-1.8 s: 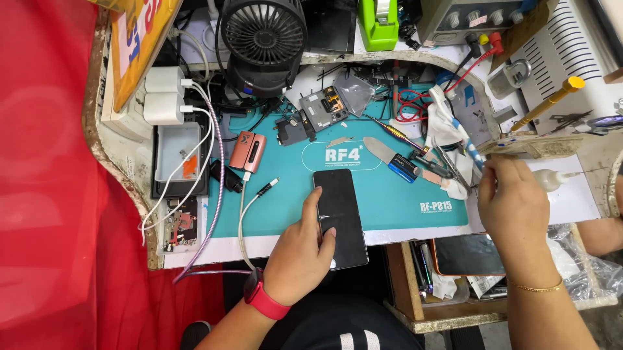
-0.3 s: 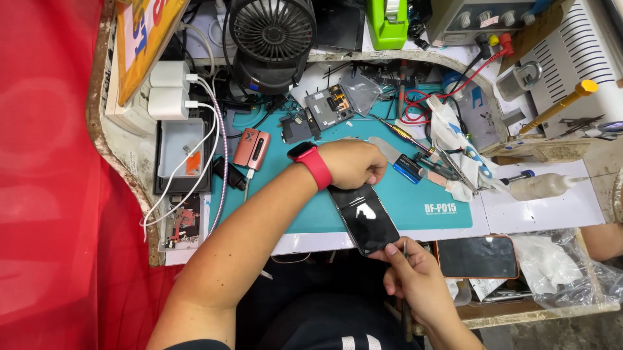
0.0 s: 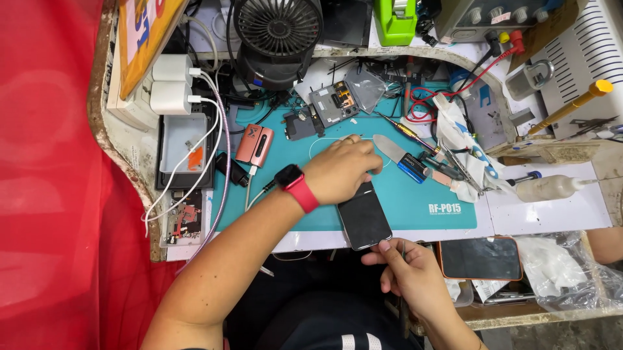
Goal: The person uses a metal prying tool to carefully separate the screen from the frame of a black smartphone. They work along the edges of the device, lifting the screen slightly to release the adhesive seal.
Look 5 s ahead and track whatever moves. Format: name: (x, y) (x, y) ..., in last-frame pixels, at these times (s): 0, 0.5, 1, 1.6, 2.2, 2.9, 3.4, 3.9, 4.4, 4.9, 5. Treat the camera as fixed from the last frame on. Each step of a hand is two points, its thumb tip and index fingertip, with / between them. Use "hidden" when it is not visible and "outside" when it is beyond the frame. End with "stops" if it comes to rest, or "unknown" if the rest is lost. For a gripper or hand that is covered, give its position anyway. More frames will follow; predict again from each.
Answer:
black smartphone: (358, 204) (355, 198) (355, 196) (354, 188) stops
thin metal prying tool with dark handle: (403, 292) (397, 305) (405, 228) (401, 221) (397, 223) (400, 233) (394, 224) (391, 218) (402, 241) (406, 249) (406, 249)
left hand: (366, 176)/(373, 175) (333, 237)/(329, 220) (371, 252)/(368, 209) (371, 243)/(368, 200) (372, 237)/(367, 201) stops
right hand: (383, 240)/(377, 252) (400, 305)/(396, 308) (393, 209)/(390, 214) (388, 205)/(390, 212) (386, 205)/(389, 212) (392, 221)/(397, 226) (388, 211)/(392, 215) (384, 205)/(389, 210) (397, 231)/(401, 235) (399, 240)/(405, 245) (400, 240)/(404, 243)

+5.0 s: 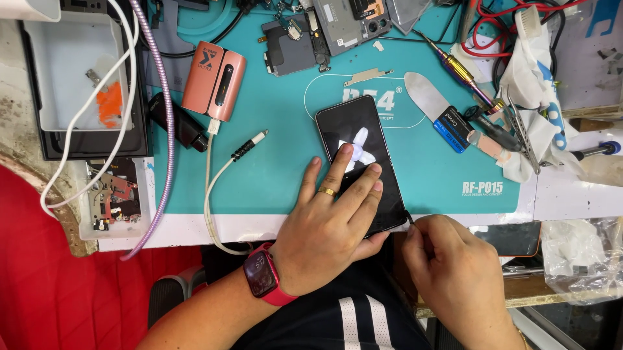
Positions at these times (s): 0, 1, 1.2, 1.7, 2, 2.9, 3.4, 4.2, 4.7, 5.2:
thin metal prying tool with dark handle: (423, 243) (409, 202) (412, 210) (412, 209) (421, 242) (417, 236) (413, 219) (432, 257) (455, 262) (434, 270)
translucent squeeze bottle with needle tip: (603, 170) (603, 170) (603, 170) (603, 170) (603, 170) (603, 170) (603, 170) (603, 170) (603, 170) outside
left hand: (389, 227)/(378, 187) (386, 227)/(378, 185) (386, 228)/(378, 186) (387, 227)/(377, 186) (386, 226)/(375, 187) (388, 225)/(374, 188) (387, 228)/(376, 187) (388, 230)/(376, 184) (459, 284)/(444, 317) (444, 270)/(443, 302)
right hand: (416, 231)/(421, 235) (403, 184)/(408, 192) (405, 194)/(411, 202) (404, 197)/(411, 205) (414, 230)/(421, 236) (413, 219)/(419, 230) (406, 204)/(413, 216) (422, 241)/(425, 250) (506, 240)/(488, 237) (613, 182)/outside

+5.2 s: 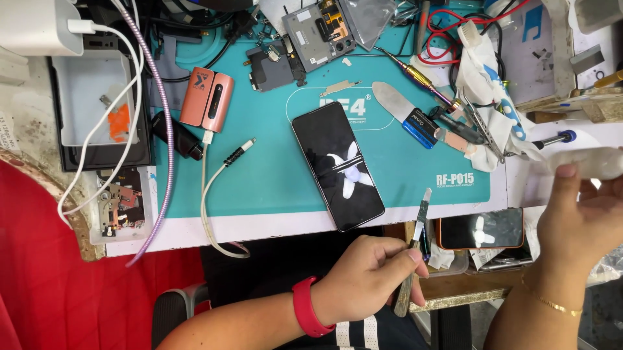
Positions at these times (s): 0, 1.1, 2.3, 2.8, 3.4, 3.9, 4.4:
thin metal prying tool with dark handle: (413, 253) (412, 251) (425, 246) (419, 216) (422, 200) (397, 204) (394, 203)
translucent squeeze bottle with needle tip: (590, 163) (527, 188) (576, 161) stops
left hand: (421, 251)/(423, 282) (419, 251)/(422, 281) (430, 252)/(436, 271) (383, 240)/(373, 221) (350, 208)/(344, 183) (364, 223)/(355, 181) (363, 222)/(355, 181)
right hand: (571, 165)/(601, 154) (527, 196)/(515, 173) (450, 223)/(439, 205) (406, 186)/(398, 188) (411, 172)/(406, 177) (384, 179)/(383, 188) (383, 179)/(381, 188)

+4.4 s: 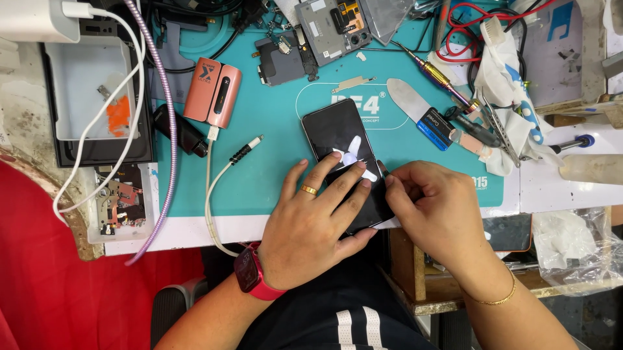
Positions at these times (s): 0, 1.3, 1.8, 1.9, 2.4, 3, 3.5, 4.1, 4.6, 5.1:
thin metal prying tool with dark handle: (405, 207) (410, 232) (411, 238) (411, 237) (400, 207) (401, 217) (395, 200) (408, 229) stops
right hand: (394, 181)/(392, 190) (402, 213)/(413, 233) (403, 223)/(410, 236) (404, 220)/(408, 233) (391, 189)/(398, 206) (394, 200)/(403, 219) (387, 183)/(395, 200) (398, 214)/(408, 228) (402, 218)/(413, 236) (399, 216)/(410, 232)

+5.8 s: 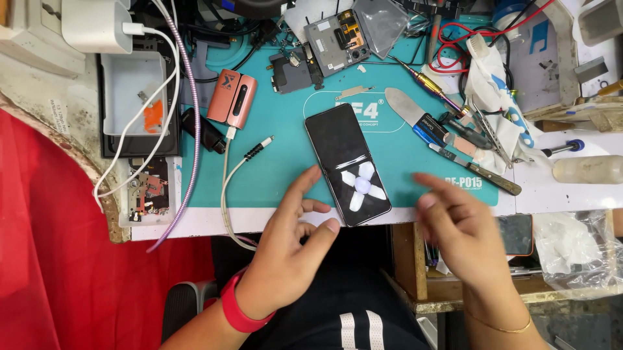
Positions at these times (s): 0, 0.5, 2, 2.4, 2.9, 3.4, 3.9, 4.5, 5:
thin metal prying tool with dark handle: (469, 166) (469, 166) (479, 178) (454, 194) (415, 197) (415, 197) (411, 199) (463, 177) (463, 177)
left hand: (333, 222)/(317, 169) (320, 186)/(324, 150) (336, 189)/(357, 187) (337, 189)/(357, 187) (339, 190)/(357, 188) (338, 190)/(359, 188) (334, 191)/(357, 188) (322, 203)/(316, 137) (322, 202)/(313, 136)
right hand: (423, 198)/(412, 177) (391, 242)/(362, 203) (497, 185)/(494, 163) (470, 202)/(457, 185) (423, 201)/(413, 187) (420, 199)/(411, 186) (418, 201)/(407, 189) (386, 196)/(387, 189) (348, 185)/(352, 187)

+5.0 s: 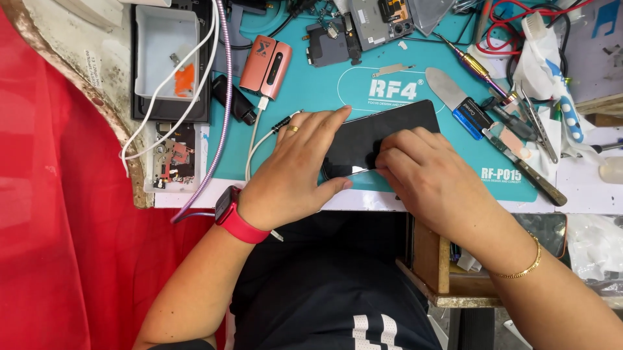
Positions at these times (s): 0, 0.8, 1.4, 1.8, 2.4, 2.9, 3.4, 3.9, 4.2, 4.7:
thin metal prying tool with dark handle: (519, 163) (519, 163) (519, 163) (519, 163) (560, 182) (420, 215) (398, 219) (396, 222) stops
left hand: (352, 182)/(350, 110) (351, 183)/(349, 114) (350, 183)/(349, 115) (348, 182)/(353, 117) (345, 169)/(368, 175) (358, 164)/(364, 176) (368, 155)/(368, 167) stops
right hand: (382, 165)/(387, 168) (395, 162)/(387, 167) (393, 164)/(386, 167) (479, 147)/(482, 138) (566, 194)/(566, 171) (418, 229)/(418, 205) (396, 230)/(396, 203) stops

